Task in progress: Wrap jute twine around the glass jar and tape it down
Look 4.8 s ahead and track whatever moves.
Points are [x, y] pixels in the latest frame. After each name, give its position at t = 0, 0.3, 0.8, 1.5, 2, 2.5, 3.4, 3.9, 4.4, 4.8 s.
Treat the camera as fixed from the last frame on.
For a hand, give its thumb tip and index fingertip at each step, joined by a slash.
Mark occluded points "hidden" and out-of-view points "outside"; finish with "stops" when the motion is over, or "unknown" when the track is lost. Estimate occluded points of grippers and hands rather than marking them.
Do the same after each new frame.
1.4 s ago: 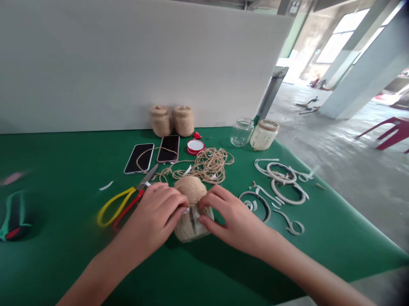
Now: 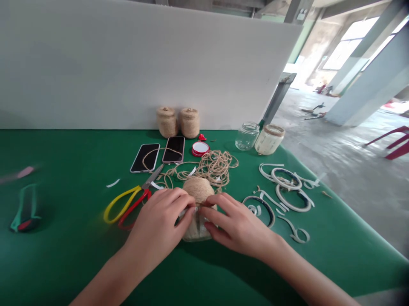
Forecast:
left hand: [191, 207]/[193, 210] [191, 205]/[194, 210] [186, 206]/[188, 212] [145, 210]/[136, 226] [194, 205]/[197, 206] [189, 206]/[189, 214] [187, 207]/[186, 213] [191, 207]/[192, 215] [190, 204]/[189, 211] [189, 206]/[188, 211]
right hand: [208, 224]/[199, 217] [210, 223]/[198, 215] [211, 224]/[199, 213] [215, 225]/[202, 212] [214, 226]/[199, 215] [213, 226]/[203, 210] [222, 206]/[209, 198] [207, 210]/[198, 209] stops

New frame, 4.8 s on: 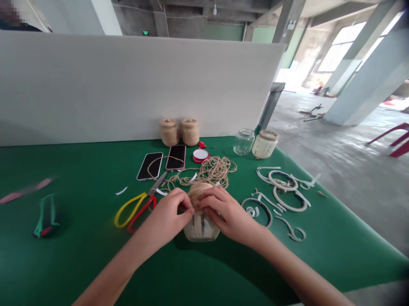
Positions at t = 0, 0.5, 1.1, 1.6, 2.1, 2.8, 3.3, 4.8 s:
glass jar half wrapped in twine: [201, 213] [201, 212] [205, 212] [208, 211] [209, 212] [212, 211] [207, 211] [204, 215]
long loose jute twine: [213, 171] [213, 171] [213, 171] [213, 171] [213, 171] [213, 171] [209, 170] [193, 165]
left hand: [191, 208]/[190, 212] [190, 209]/[188, 212] [200, 209]/[196, 203] [191, 203]/[192, 203] [198, 211]/[197, 210] [197, 208]/[198, 211] [182, 155]/[182, 151] [122, 116]/[128, 121]
right hand: [208, 210]/[198, 211] [205, 215]/[199, 213] [207, 230]/[201, 211] [213, 229]/[206, 212] [217, 227]/[204, 212] [224, 225]/[214, 206] [211, 212]/[205, 199] [128, 2]/[139, 74]

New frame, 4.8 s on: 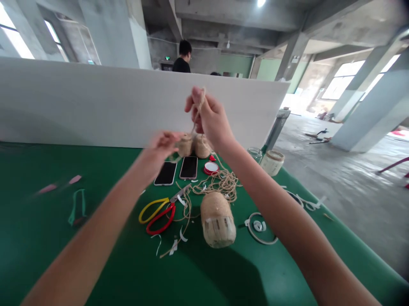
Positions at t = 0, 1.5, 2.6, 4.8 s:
long loose jute twine: [214, 174] [213, 183] [214, 175] [184, 176]
left hand: [175, 135]/[174, 138] [106, 139]/[104, 136] [196, 162]/[193, 161] [127, 132]/[126, 141]
right hand: [202, 81]/[193, 111] [226, 175]/[223, 174] [242, 152]/[242, 156] [227, 154]/[229, 160]

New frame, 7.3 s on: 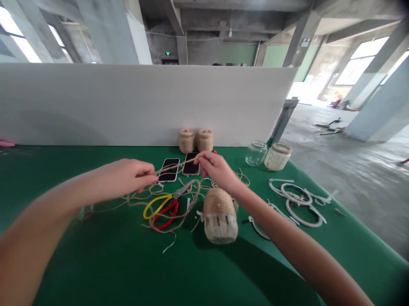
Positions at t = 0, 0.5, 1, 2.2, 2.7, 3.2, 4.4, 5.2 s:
glass jar half wrapped in twine: [220, 216] [220, 216] [220, 216] [220, 216] [220, 216] [221, 215] [223, 215] [228, 214]
long loose jute twine: [176, 183] [175, 183] [175, 187] [170, 179] [177, 183] [166, 185] stops
left hand: [159, 180]/[146, 188] [103, 176]/[116, 172] unknown
right hand: [200, 158]/[195, 163] [216, 145]/[212, 146] [187, 168]/[184, 165] [209, 163]/[205, 171] [205, 191]/[206, 196] [225, 204]/[219, 206] [231, 212]/[220, 210] [242, 219]/[231, 215]

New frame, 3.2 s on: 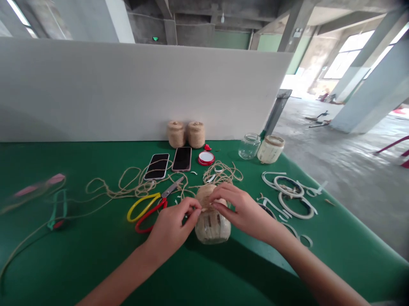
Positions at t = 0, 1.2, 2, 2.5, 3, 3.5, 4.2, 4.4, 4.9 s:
glass jar half wrapped in twine: [212, 215] [215, 213] [220, 212] [226, 211] [230, 211] [232, 211] [216, 201] [216, 199] [217, 194]
left hand: [198, 209]/[199, 211] [204, 211]/[207, 212] [210, 211]/[212, 214] [216, 214]/[223, 214] [216, 216]/[226, 208] [215, 217]/[223, 209] [208, 222]/[220, 206] [209, 220]/[222, 203] [211, 213]/[222, 197]
right hand: [217, 203]/[210, 206] [223, 212]/[211, 210] [235, 218]/[223, 214] [236, 222]/[234, 205] [228, 232]/[235, 210] [229, 230]/[240, 205] [227, 211]/[226, 190] [226, 216]/[230, 186] [222, 211]/[227, 184]

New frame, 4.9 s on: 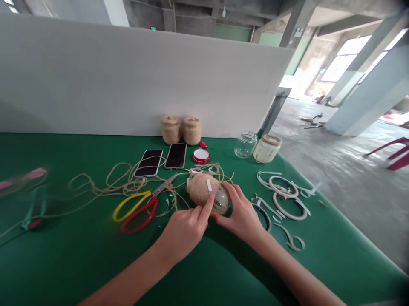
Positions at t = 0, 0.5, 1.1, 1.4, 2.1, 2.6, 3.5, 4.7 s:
long loose jute twine: [135, 184] [136, 184] [136, 185] [135, 185] [135, 186] [135, 187] [136, 190] [138, 198]
right hand: [214, 212]/[220, 184] [213, 214]/[222, 185] [214, 214]/[218, 191] [215, 214]/[217, 191] [213, 217]/[219, 188] [213, 220]/[223, 193] [216, 214]/[223, 188] [217, 212]/[225, 191]

